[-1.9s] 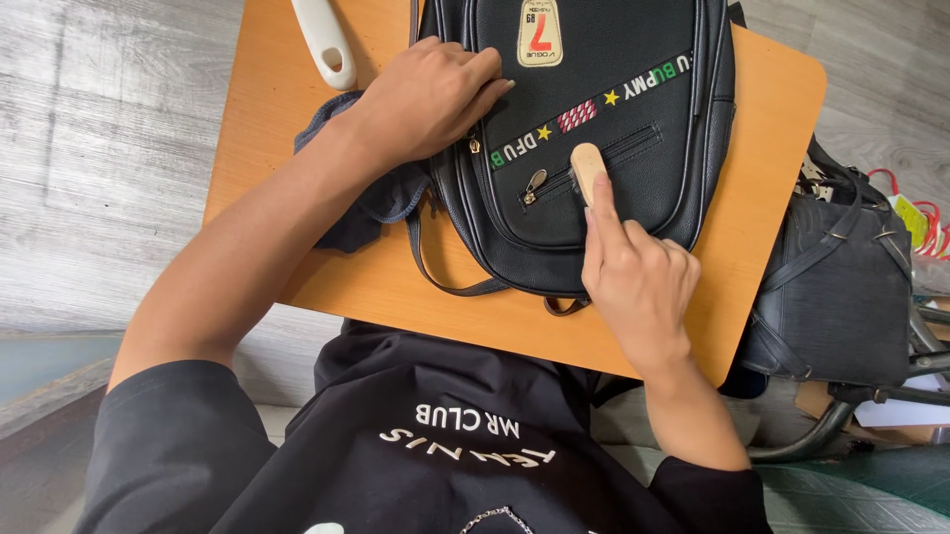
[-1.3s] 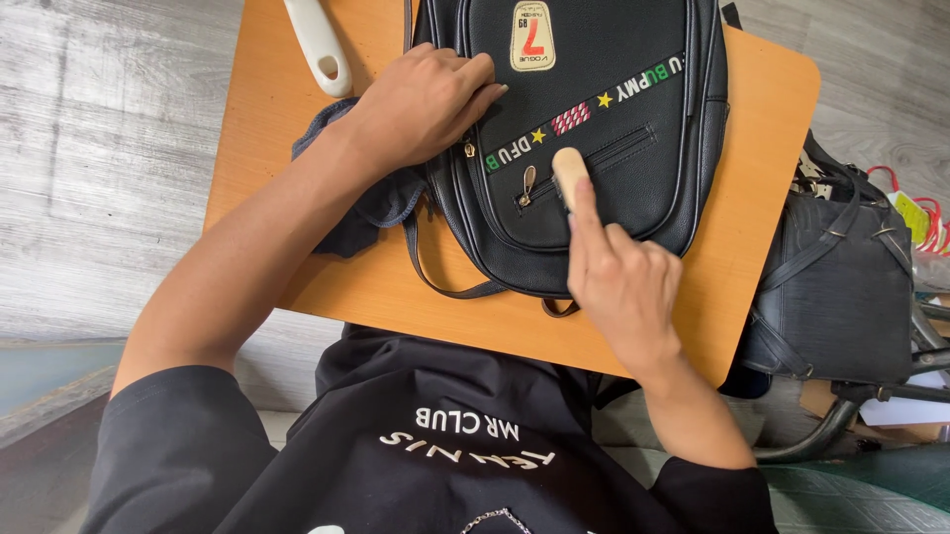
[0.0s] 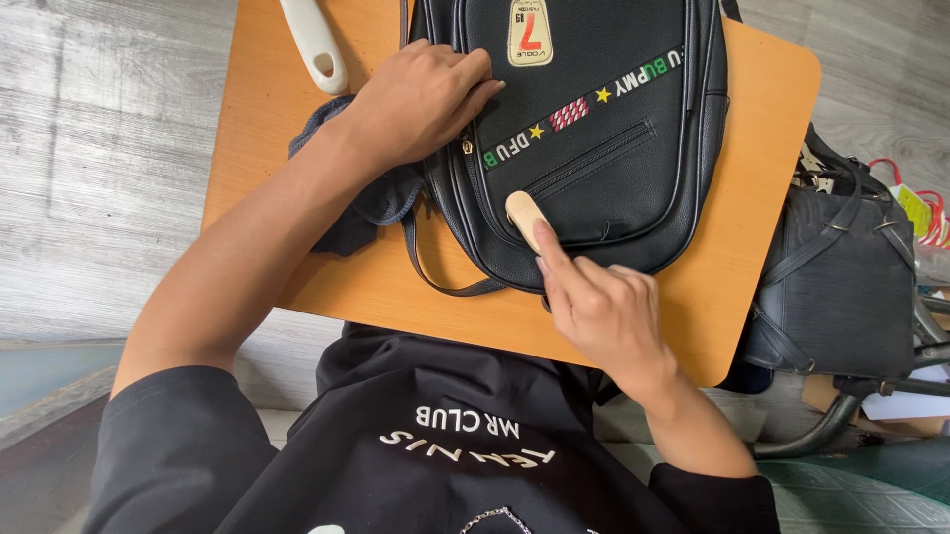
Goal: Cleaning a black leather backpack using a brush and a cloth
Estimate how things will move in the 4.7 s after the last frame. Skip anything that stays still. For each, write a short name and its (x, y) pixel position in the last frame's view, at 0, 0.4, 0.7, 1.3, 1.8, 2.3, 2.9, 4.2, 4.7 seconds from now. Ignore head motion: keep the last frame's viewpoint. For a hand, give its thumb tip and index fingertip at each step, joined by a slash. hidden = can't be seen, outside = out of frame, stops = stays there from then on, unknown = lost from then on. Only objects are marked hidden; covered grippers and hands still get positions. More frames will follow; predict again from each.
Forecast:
black leather backpack: (572, 95) (570, 92) (569, 94) (567, 92) (570, 95) (577, 95) (579, 99) (611, 121) (611, 113)
wooden brush: (528, 220) (586, 193) (636, 36) (526, 129) (604, 64) (655, 44) (618, 59) (563, 84) (565, 24)
left hand: (499, 87)/(468, 85) (498, 88)/(468, 85) (493, 82)/(464, 80) (477, 55)/(447, 66) (478, 54)/(450, 66) (451, 0)/(431, 28) outside/(427, 19) (493, 77)/(515, 50) (482, 46)/(492, 45)
right hand: (557, 256)/(546, 214) (608, 231)/(594, 186) (626, 93)/(646, 31) (565, 160)/(547, 108) (603, 114)/(604, 60) (641, 92)/(650, 35) (629, 91)/(633, 51) (598, 117)/(576, 42) (583, 63)/(573, 4)

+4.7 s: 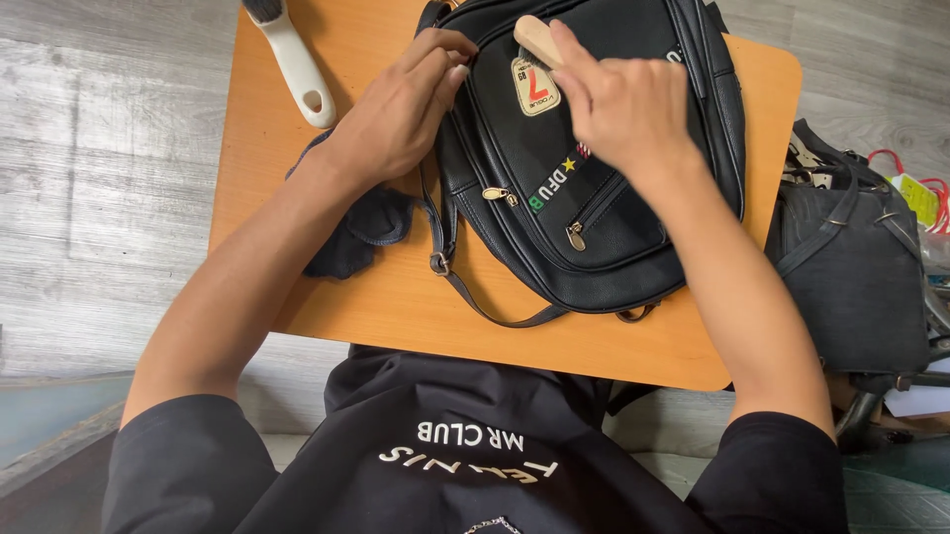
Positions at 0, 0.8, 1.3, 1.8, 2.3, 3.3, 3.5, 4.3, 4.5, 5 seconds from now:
wooden brush: (542, 44) (559, 15) (499, 59) (511, 121) (523, 172) (556, 127) (530, 144) (561, 133) (567, 128) (569, 120)
left hand: (460, 71)/(471, 70) (452, 65)/(453, 82) (446, 63)/(465, 51) (451, 70)/(464, 50) (465, 76)/(440, 81) (473, 100)/(451, 101) (473, 104)/(447, 103) (473, 104)/(451, 97) stops
right hand: (563, 79)/(548, 25) (577, 75)/(563, 5) (526, 108)/(499, 70) (537, 159)/(526, 109) (558, 199)/(540, 146) (571, 173)/(572, 115) (551, 187)/(542, 132) (578, 170)/(570, 108) (582, 174)/(561, 116) (578, 171)/(569, 109)

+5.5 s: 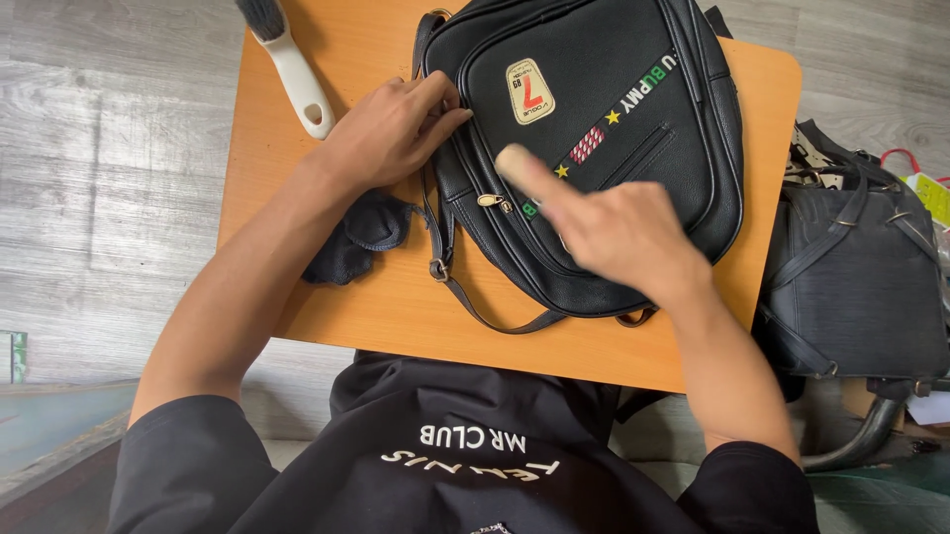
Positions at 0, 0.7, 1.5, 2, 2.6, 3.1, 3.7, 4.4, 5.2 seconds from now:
black leather backpack: (583, 132) (573, 135) (580, 139) (570, 145) (565, 141) (571, 143) (569, 143) (565, 147) (568, 139)
wooden brush: (525, 172) (699, 43) (696, 50) (677, 48) (704, 46) (708, 50) (706, 49) (692, 54) (690, 56)
dark blue-grey cloth: (358, 230) (352, 200) (595, 92) (575, 165) (654, 37) (618, 21) (567, 22) (569, 96) (538, 42)
left hand: (467, 115)/(445, 109) (374, 272)/(377, 266) (602, 171)/(582, 144) (576, 211)/(559, 192) (662, 93)/(661, 62) (625, 104)/(631, 70) (579, 106)/(564, 78) (557, 158)/(546, 133) (557, 88)/(542, 63)
right hand: (560, 201)/(527, 143) (690, 89)/(719, 34) (691, 91)/(714, 42) (675, 93)/(698, 43) (693, 87)/(724, 42) (697, 91)/(727, 45) (695, 92)/(723, 48) (686, 92)/(713, 46) (681, 93)/(710, 48)

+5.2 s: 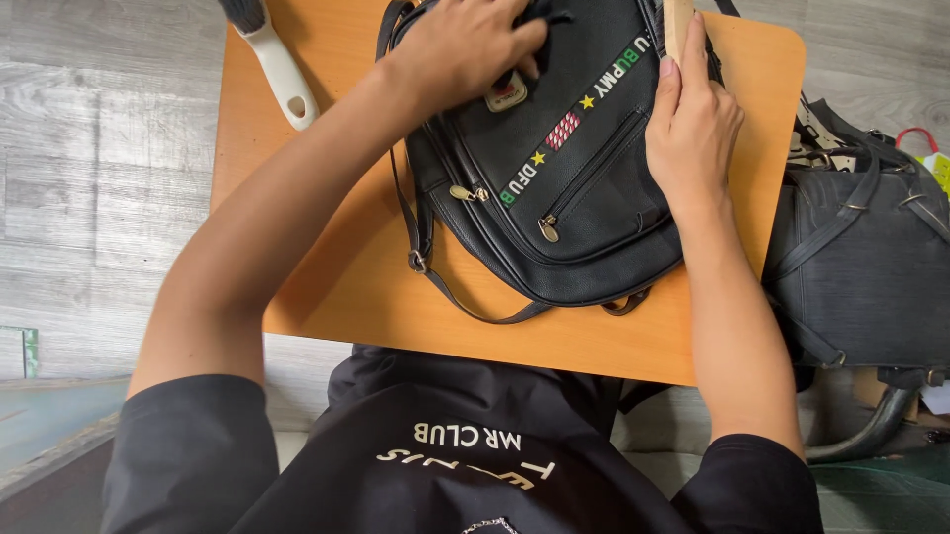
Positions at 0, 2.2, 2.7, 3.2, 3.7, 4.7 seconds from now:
wooden brush: (677, 25) hidden hidden hidden (636, 31) (490, 151)
dark blue-grey cloth: (520, 18) hidden hidden hidden (328, 95) (297, 109)

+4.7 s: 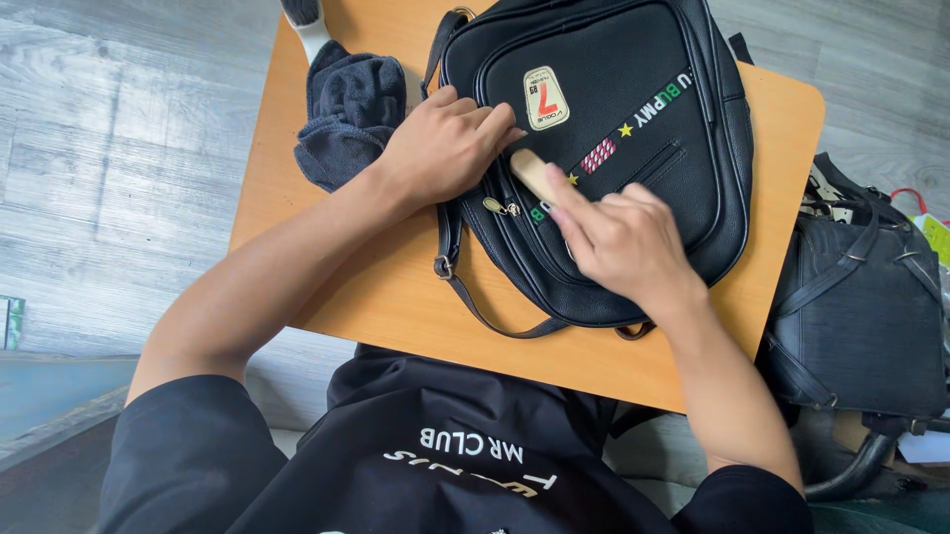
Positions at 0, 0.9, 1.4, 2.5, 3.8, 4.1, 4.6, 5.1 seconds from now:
wooden brush: (536, 177) (632, 117) (587, 136) (585, 135) (585, 134) (565, 149) (572, 141) (553, 165)
right hand: (571, 201)/(557, 154) (621, 164)/(630, 112) (601, 174)/(602, 130) (599, 176)/(598, 131) (601, 177)/(593, 129) (590, 187)/(576, 141) (593, 185)/(581, 137) (585, 199)/(569, 149)

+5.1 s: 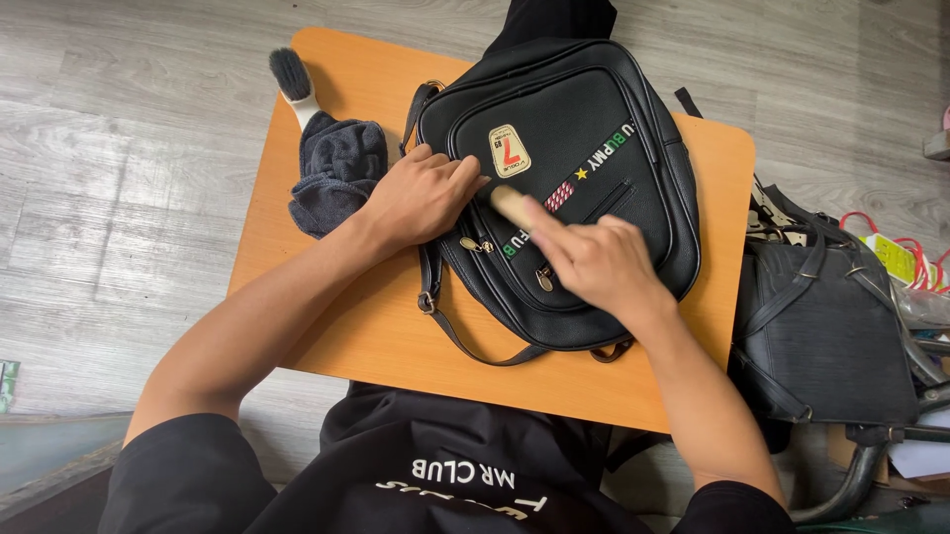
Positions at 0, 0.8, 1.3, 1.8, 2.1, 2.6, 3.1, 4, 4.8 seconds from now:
black leather backpack: (558, 188) (558, 190) (559, 189) (559, 189) (559, 189) (559, 189) (559, 190) (560, 191) (573, 172)
wooden brush: (515, 208) (543, 188) (531, 200) (515, 211) (518, 210) (520, 211) (613, 143) (708, 123) (551, 338)
left hand: (482, 180)/(463, 184) (481, 180)/(463, 184) (483, 180)/(464, 183) (484, 180)/(464, 185) (482, 176)/(462, 182) (480, 174)/(461, 181) (481, 175)/(460, 180) (481, 173)/(462, 180) (385, 126)/(406, 147)
right hand: (546, 236)/(528, 194) (557, 226)/(544, 181) (548, 229)/(535, 188) (537, 235)/(525, 197) (540, 233)/(529, 190) (547, 237)/(531, 197) (619, 190)/(644, 184) (632, 190)/(700, 178) (614, 298)/(622, 306)

